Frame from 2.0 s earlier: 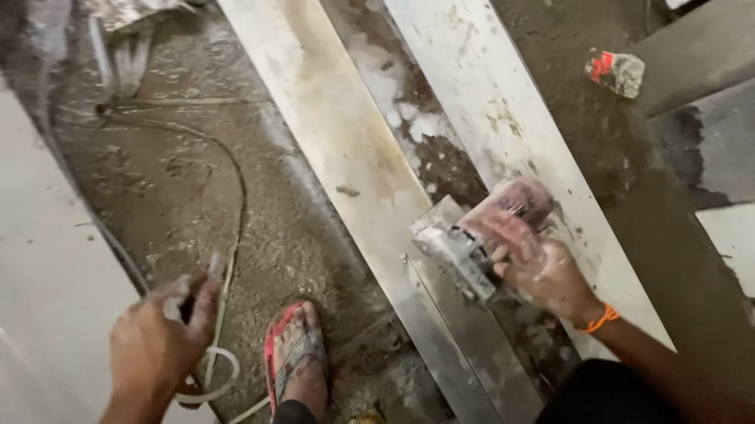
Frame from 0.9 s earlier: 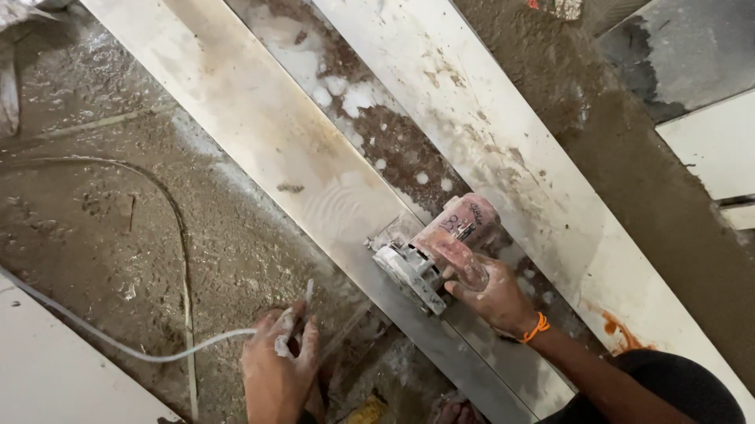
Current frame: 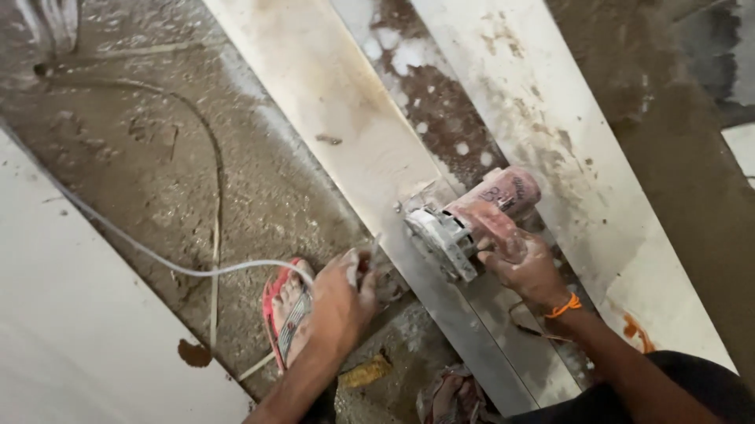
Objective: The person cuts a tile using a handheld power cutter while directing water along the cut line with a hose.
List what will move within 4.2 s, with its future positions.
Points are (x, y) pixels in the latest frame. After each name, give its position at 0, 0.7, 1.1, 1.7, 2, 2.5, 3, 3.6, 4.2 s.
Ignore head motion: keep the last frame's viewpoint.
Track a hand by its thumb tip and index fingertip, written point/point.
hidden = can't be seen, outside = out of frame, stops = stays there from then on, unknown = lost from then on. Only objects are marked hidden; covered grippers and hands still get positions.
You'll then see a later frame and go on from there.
pink handheld power tile cutter: (470, 219) (458, 223) (452, 222) (449, 218) (450, 217) (442, 215) (439, 211) stops
thin translucent water hose: (159, 259) (179, 230) (187, 226) stops
left hand: (372, 272)/(369, 256) (419, 277)/(419, 283) (426, 276)/(422, 282) (426, 270)/(424, 275) (430, 271)/(418, 267) (425, 266)/(420, 269) (420, 261)/(416, 267) (418, 258)/(414, 262) (414, 258)/(409, 263)
right hand: (483, 259)/(477, 216) (473, 264)/(473, 242) (466, 264)/(465, 239) (460, 259)/(463, 246) (460, 257)/(461, 241) (455, 256)/(456, 247) (451, 252)/(452, 239) (448, 249)/(450, 238) (443, 248)/(446, 236)

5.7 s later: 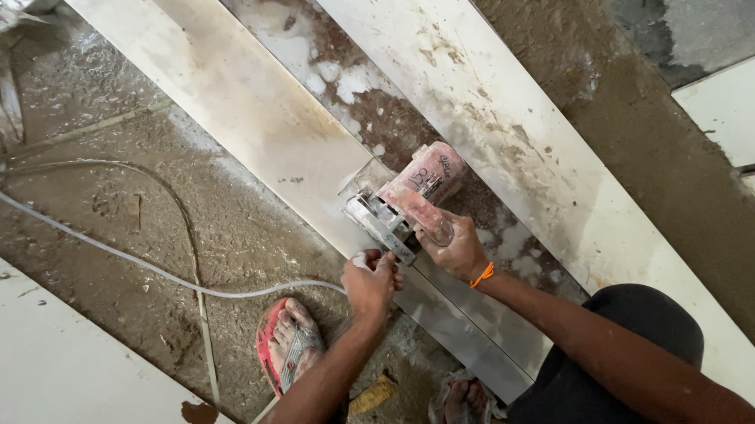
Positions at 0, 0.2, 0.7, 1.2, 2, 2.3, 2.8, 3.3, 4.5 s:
pink handheld power tile cutter: (403, 198) (403, 199) (401, 197) (398, 194) (394, 191) (394, 189) (392, 188) (390, 185) (384, 180)
left hand: (390, 252)/(389, 256) (389, 252)/(388, 255) (388, 251)/(384, 252) (385, 247)/(381, 253) (380, 244)/(375, 247) (379, 242)/(375, 247) (377, 240)/(374, 245) (375, 238)/(369, 242) (370, 233)/(367, 237)
right hand: (417, 233)/(416, 217) (415, 232)/(415, 215) (415, 232)/(415, 215) (413, 229)/(413, 214) (408, 226)/(410, 213) (407, 224)/(407, 211) (405, 223)/(404, 207) (403, 219)/(402, 201) (398, 213)/(397, 197)

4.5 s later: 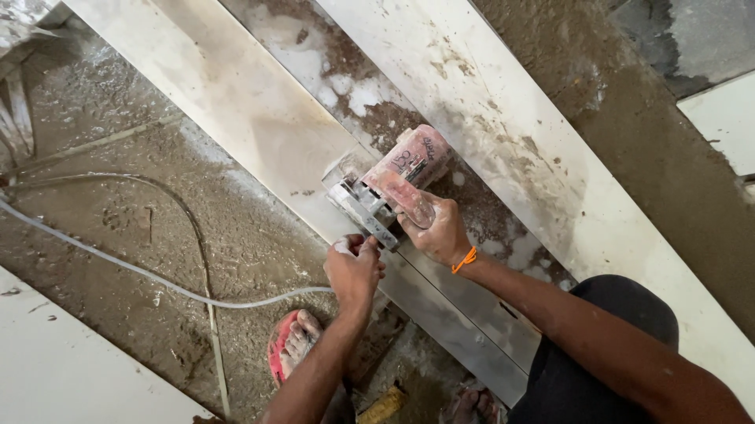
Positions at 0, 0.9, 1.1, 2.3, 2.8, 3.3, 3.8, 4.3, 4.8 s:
pink handheld power tile cutter: (387, 184) (388, 183) (385, 182) (385, 177) (382, 172) (379, 171) stops
left hand: (372, 236)/(370, 241) (369, 233)/(362, 236) (366, 231)/(361, 234) (364, 226)/(360, 229) (363, 224)/(357, 227) (362, 223)/(356, 223) (362, 221)/(356, 224) (359, 222)/(352, 221) (358, 217)/(351, 221)
right hand: (400, 217)/(399, 200) (390, 233)/(410, 190) (386, 247)/(414, 186) (385, 242)/(411, 180) (385, 237)/(410, 175) (383, 237)/(409, 173) (383, 234)/(408, 172) (381, 232)/(404, 170) (379, 231)/(402, 167)

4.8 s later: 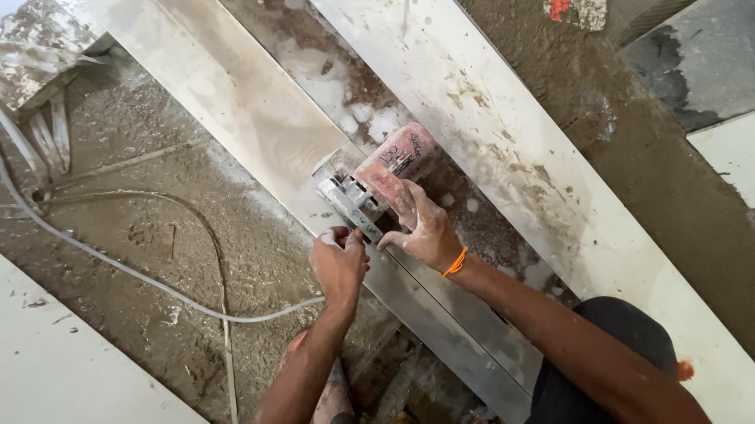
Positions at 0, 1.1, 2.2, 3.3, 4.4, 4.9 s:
pink handheld power tile cutter: (376, 180) (371, 180) (372, 179) (378, 163) (342, 170) (333, 163)
thin translucent water hose: (151, 283) (148, 287) (143, 294) (133, 273) (86, 307) (67, 296)
left hand: (357, 229)/(350, 233) (355, 230)/(346, 233) (355, 229)/(345, 230) (196, 255)/(190, 262) (322, 233)/(322, 231) (336, 241)/(312, 223)
right hand: (377, 243)/(401, 181) (376, 242)/(399, 180) (376, 240)/(399, 176) (390, 223)/(408, 171) (361, 235)/(375, 183) (351, 230)/(366, 176)

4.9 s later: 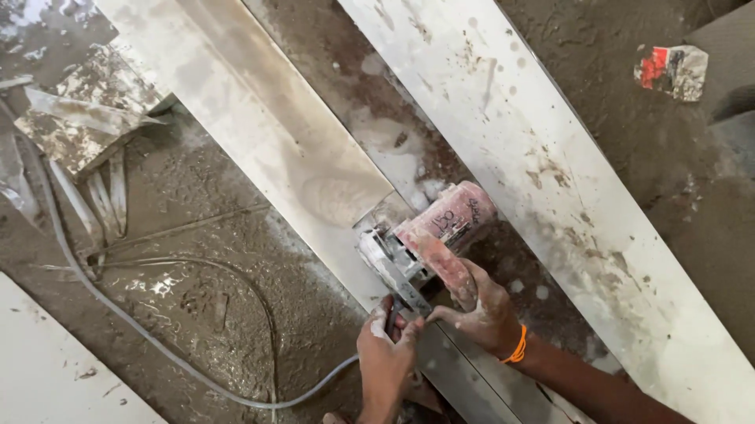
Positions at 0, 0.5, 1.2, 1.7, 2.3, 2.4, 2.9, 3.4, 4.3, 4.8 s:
pink handheld power tile cutter: (425, 239) (424, 239) (420, 239) (417, 236) (415, 232) (414, 230) (410, 226) (408, 223) (403, 219) (401, 216)
left hand: (416, 322)/(390, 296) (423, 318)/(390, 301) (423, 316)/(387, 296) (418, 311)/(381, 292) (416, 306)/(380, 288) (412, 305)/(376, 303) (409, 301)/(376, 288) (406, 298)/(369, 297) (399, 292)/(367, 278) (399, 289)/(368, 277)
right hand: (433, 313)/(460, 258) (434, 311)/(458, 259) (430, 309)/(454, 256) (427, 306)/(451, 252) (423, 302)/(448, 247) (422, 299)/(448, 245) (419, 296)/(445, 241) (415, 291)/(441, 237) (411, 286)/(435, 233) (408, 283)/(435, 227)

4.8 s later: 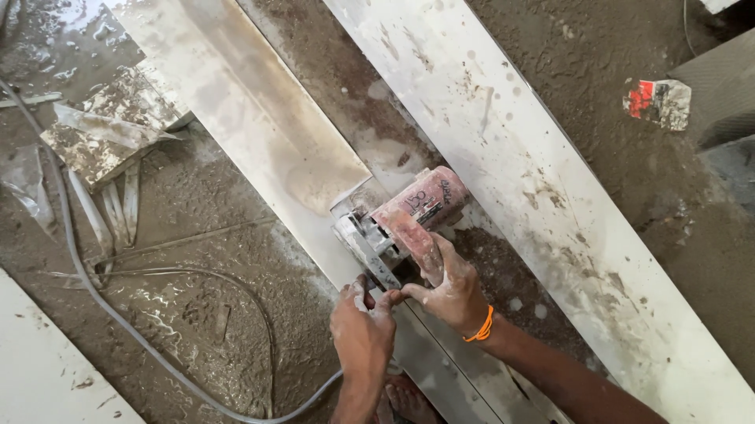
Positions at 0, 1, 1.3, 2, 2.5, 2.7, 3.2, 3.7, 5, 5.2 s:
pink handheld power tile cutter: (396, 221) (394, 216) (391, 215) (387, 213) (384, 213) (383, 212) (383, 210) (382, 208) (374, 198) (372, 197)
thin translucent water hose: (142, 342) (148, 344) (150, 347) (153, 352) (152, 357) (151, 355) (153, 355) (156, 358) (127, 347) (117, 349)
left hand: (394, 293)/(364, 282) (391, 286)/(355, 271) (390, 283)/(356, 271) (386, 279)/(358, 273) (382, 278)/(354, 271) (380, 277)/(349, 267) (376, 274)/(348, 263) (379, 271)/(350, 261) (368, 262)/(340, 252) (364, 260)/(336, 250)
right hand: (404, 287)/(429, 232) (399, 281)/(424, 223) (397, 281)/(421, 222) (393, 277)/(416, 219) (390, 277)/(414, 218) (389, 275)/(411, 217) (386, 272)/(410, 214) (385, 270)/(408, 211) (379, 261)/(400, 201) (376, 258)/(397, 200)

